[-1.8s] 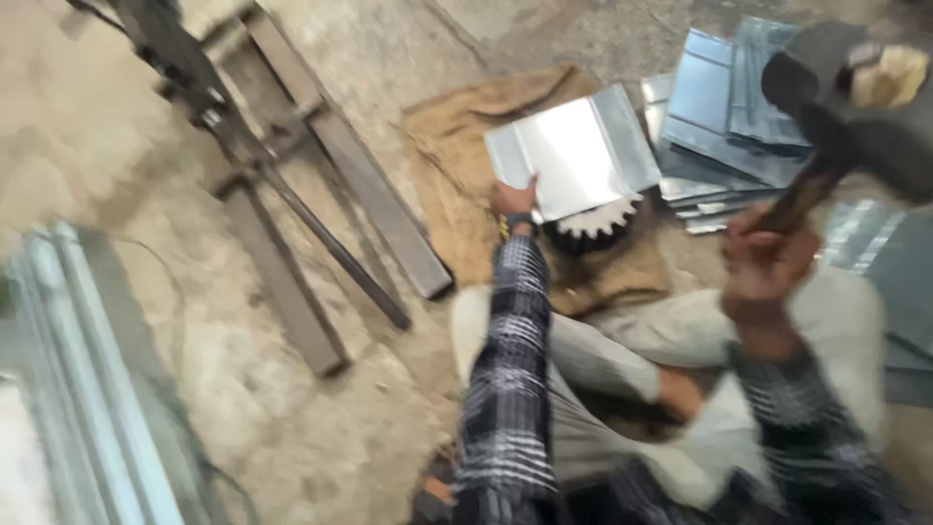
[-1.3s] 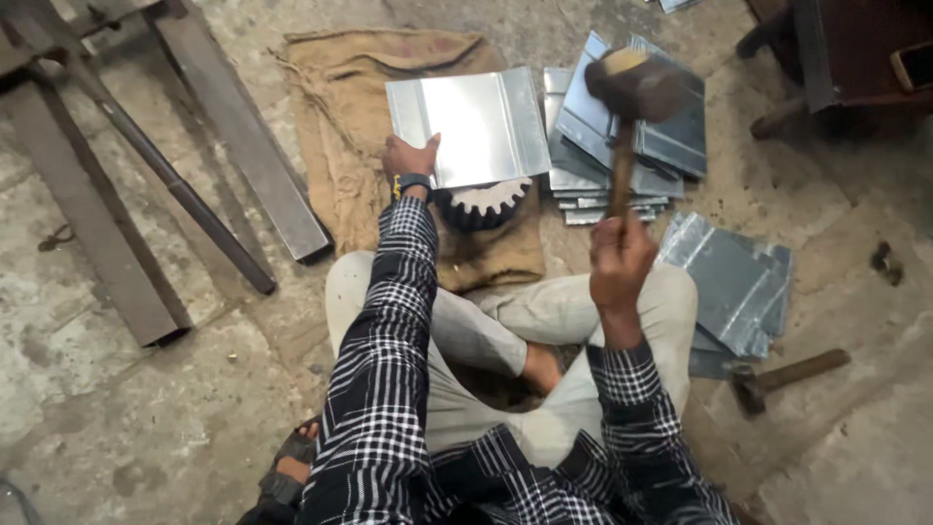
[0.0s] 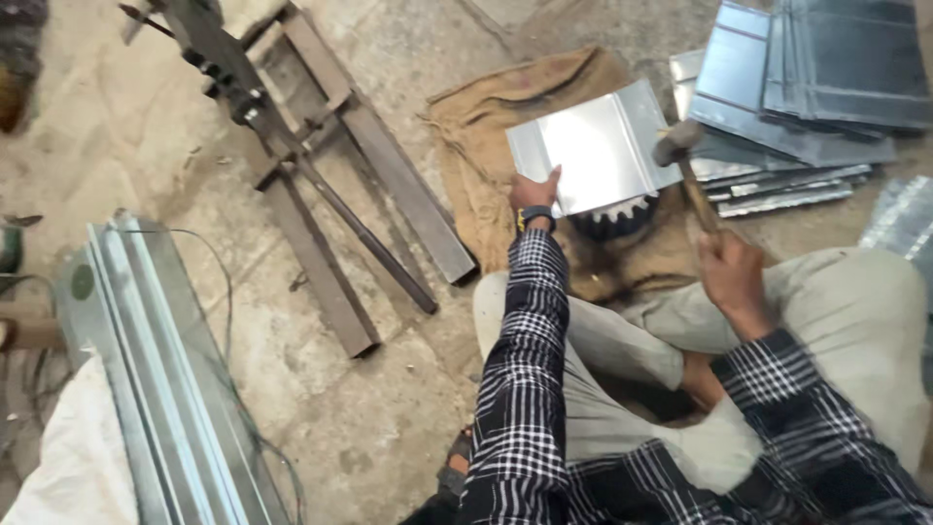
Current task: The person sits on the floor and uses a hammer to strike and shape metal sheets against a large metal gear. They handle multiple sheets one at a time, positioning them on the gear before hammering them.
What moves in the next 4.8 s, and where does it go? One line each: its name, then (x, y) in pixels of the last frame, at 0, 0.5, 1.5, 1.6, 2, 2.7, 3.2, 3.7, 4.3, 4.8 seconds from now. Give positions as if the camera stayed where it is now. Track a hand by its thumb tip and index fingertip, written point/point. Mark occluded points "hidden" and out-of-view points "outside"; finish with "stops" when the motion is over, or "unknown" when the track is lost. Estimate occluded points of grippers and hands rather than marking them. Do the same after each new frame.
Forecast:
shiny creased metal sheet: (593, 149) (595, 166) (596, 163) (596, 163) (596, 162) (598, 156) (596, 148) (595, 149) (606, 170) (608, 177)
wooden-handled hammer: (682, 163) (651, 188) (649, 182) (651, 183) (655, 181) (686, 143) (712, 130) (685, 137) (714, 106) (696, 103)
left hand: (566, 157)/(516, 169) (567, 180)/(537, 183) (561, 188)/(536, 196) (560, 188)/(535, 196) (566, 194)/(547, 194) (563, 186)/(546, 192) (562, 181)/(548, 193) (563, 182)/(548, 192) (571, 206)/(554, 214) (575, 211)/(550, 213)
right hand: (704, 236)/(713, 245) (677, 242)/(690, 250) (665, 233)/(677, 229) (662, 232)/(675, 227) (676, 225)/(678, 202) (715, 203)/(720, 157) (711, 211)/(723, 170) (698, 218)/(704, 178) (716, 201)/(725, 165) (702, 202)/(714, 168)

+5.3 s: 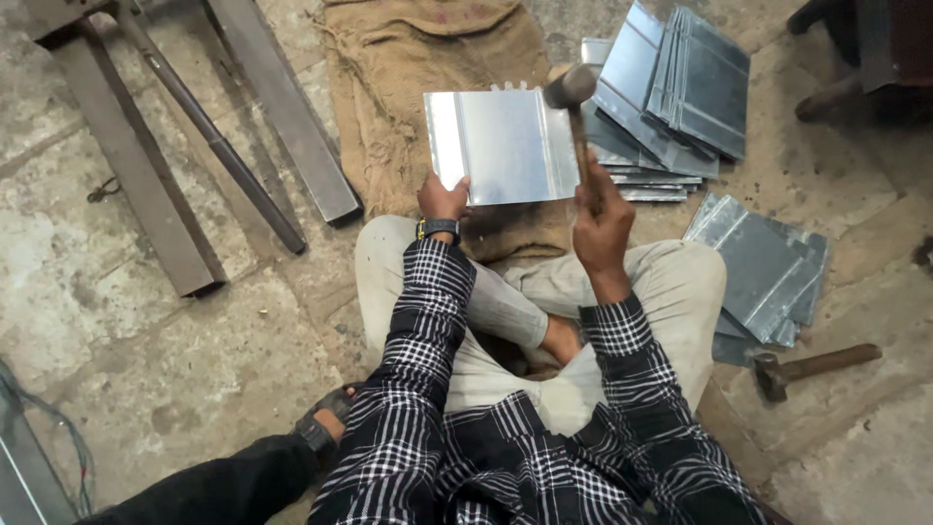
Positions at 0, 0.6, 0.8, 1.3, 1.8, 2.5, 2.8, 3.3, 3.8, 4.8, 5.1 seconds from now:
shiny creased metal sheet: (501, 146) (504, 155) (499, 162) (500, 171) (501, 175) (508, 178) (502, 180) (527, 82) (494, 142) (494, 169) (500, 167)
wooden-handled hammer: (574, 109) (587, 91) (564, 121) (567, 117) (563, 107) (603, 142) (647, 152) (639, 150) (629, 142) (559, 144) (619, 87)
left hand: (468, 175)/(446, 175) (470, 186)/(450, 187) (467, 193)/(448, 196) (469, 201)/(452, 199) (470, 206)/(453, 211) (473, 205)/(445, 213) (463, 171)/(441, 179) (472, 125)/(483, 108) (421, 146)/(423, 126) (511, 157)/(493, 122) (513, 151)/(494, 115)
right hand: (578, 188)/(588, 158) (580, 181)/(590, 151) (571, 186)/(577, 154) (573, 184)/(576, 149) (563, 168)/(567, 134) (600, 195)/(610, 169) (628, 206)/(646, 178) (627, 202)/(642, 174) (616, 202)/(633, 173) (573, 198)/(583, 168) (604, 168)/(622, 132)

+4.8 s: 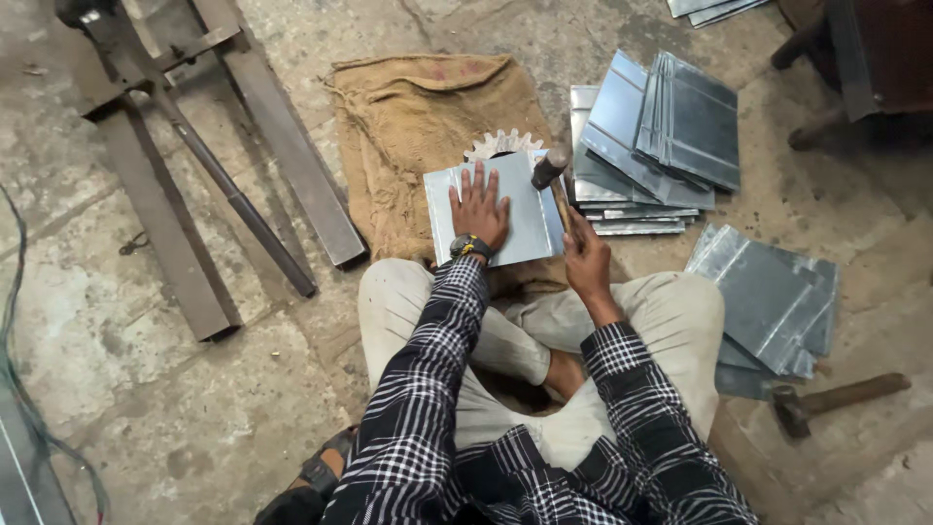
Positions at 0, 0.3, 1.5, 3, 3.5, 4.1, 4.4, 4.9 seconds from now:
shiny creased metal sheet: (496, 209) (501, 206) (501, 202) (497, 184) (494, 178) (491, 172) (495, 167) (493, 163)
wooden-handled hammer: (555, 182) (607, 128) (587, 119) (648, 138) (598, 129) (557, 169) (631, 132) (638, 122)
left hand: (511, 196)/(493, 164) (513, 190)/(494, 158) (509, 182)/(498, 150) (503, 166)/(491, 133) (501, 157)/(476, 133) (509, 176)/(492, 146) (509, 168)/(495, 136) (507, 162)/(495, 130)
right hand: (572, 233)/(580, 204) (598, 204)/(613, 170) (593, 182)/(601, 165) (606, 212)/(620, 211) (595, 217)/(610, 186) (584, 218)/(593, 189) (598, 216)/(615, 190) (601, 220)/(619, 195)

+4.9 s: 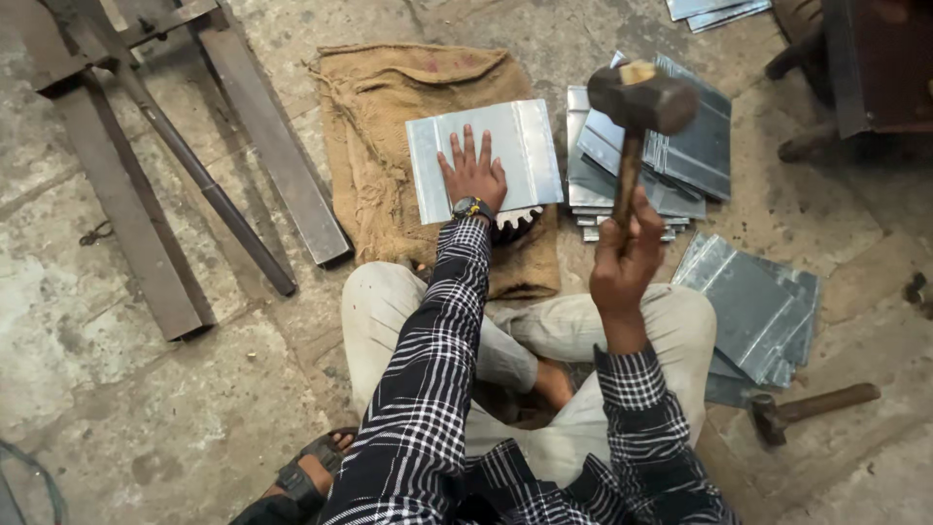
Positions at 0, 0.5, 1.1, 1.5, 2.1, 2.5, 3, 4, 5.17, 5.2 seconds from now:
shiny creased metal sheet: (484, 160) (484, 156) (482, 155) (482, 153) (480, 152) (479, 153) (486, 176) (489, 195) (491, 205) (493, 206)
wooden-handled hammer: (636, 128) (616, 147) (572, 159) (552, 183) (566, 176) (561, 183) (564, 174) (614, 144) (546, 177) (548, 178)
left hand: (499, 160)/(487, 127) (499, 156)/(487, 122) (496, 153)/(485, 119) (499, 151)/(486, 116) (498, 143)/(482, 104) (501, 144)/(484, 107) (504, 178)/(490, 145) (509, 195)/(491, 164) (473, 221)/(437, 187) (473, 221)/(437, 187)
right hand: (594, 226)/(613, 202) (592, 229)/(607, 208) (571, 241)/(583, 213) (565, 246)/(575, 220) (568, 249)/(578, 221) (568, 251)/(578, 223) (574, 242)/(582, 220) (598, 238)/(621, 210) (569, 233)/(576, 201) (565, 235)/(571, 202)

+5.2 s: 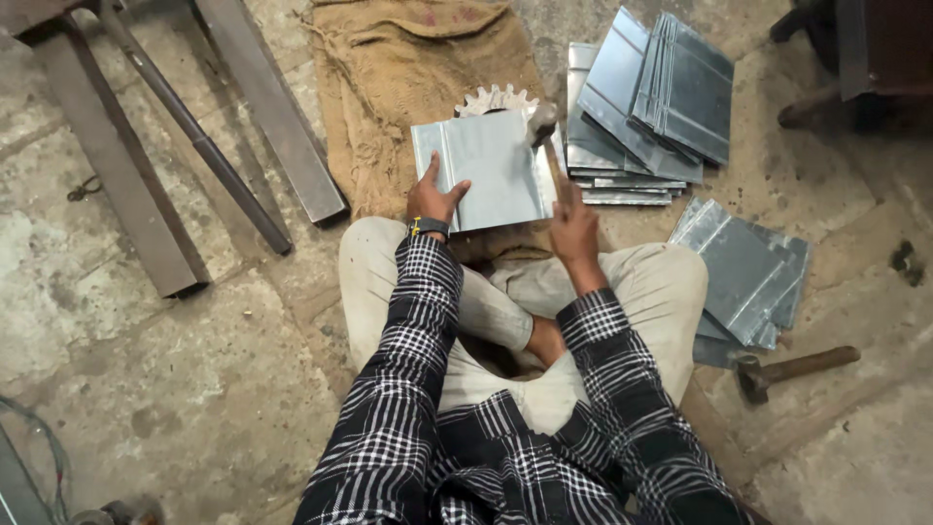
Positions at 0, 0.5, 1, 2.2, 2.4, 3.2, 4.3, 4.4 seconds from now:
shiny creased metal sheet: (490, 171) (489, 178) (491, 180) (495, 186) (495, 188) (488, 182) (472, 147) (469, 142)
wooden-handled hammer: (547, 140) (544, 144) (566, 123) (568, 122) (574, 114) (599, 107) (570, 131) (581, 120)
left hand: (469, 185)/(433, 150) (471, 193)/(435, 158) (472, 195)/(438, 161) (474, 196)/(441, 160) (474, 199)/(442, 163) (462, 187)/(429, 158) (446, 154)/(407, 131) (444, 150)/(405, 129)
right hand: (562, 198)/(569, 164) (570, 195)/(579, 170) (572, 190)/(588, 163) (567, 191)/(578, 161) (568, 193)/(578, 167) (594, 182)/(605, 153) (574, 198)/(581, 172) (578, 197)/(586, 169)

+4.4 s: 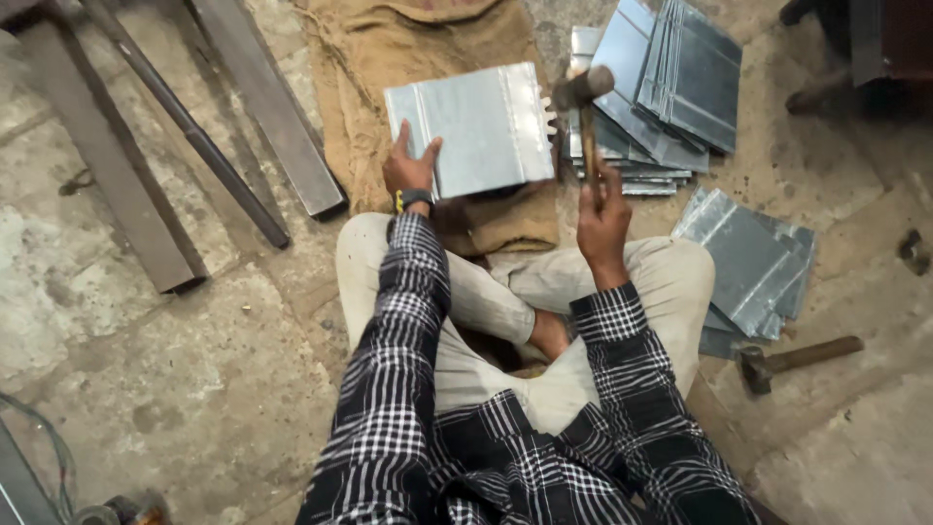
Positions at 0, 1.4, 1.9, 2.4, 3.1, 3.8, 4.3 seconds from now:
shiny creased metal sheet: (469, 131) (453, 102) (454, 102) (486, 119) (485, 104) stops
wooden-handled hammer: (585, 108) (564, 128) (580, 129) (570, 144) (615, 115) (624, 100) (591, 116)
left hand: (443, 140)/(403, 118) (425, 108)/(385, 92) (425, 106)/(385, 89) (463, 121)/(416, 99) (457, 110)/(416, 130) stops
right hand: (581, 188)/(589, 159) (572, 198)/(581, 169) (575, 203)/(586, 178) (566, 204)/(579, 177) (593, 188)/(589, 193) (599, 177)/(588, 199) (590, 188)/(582, 209)

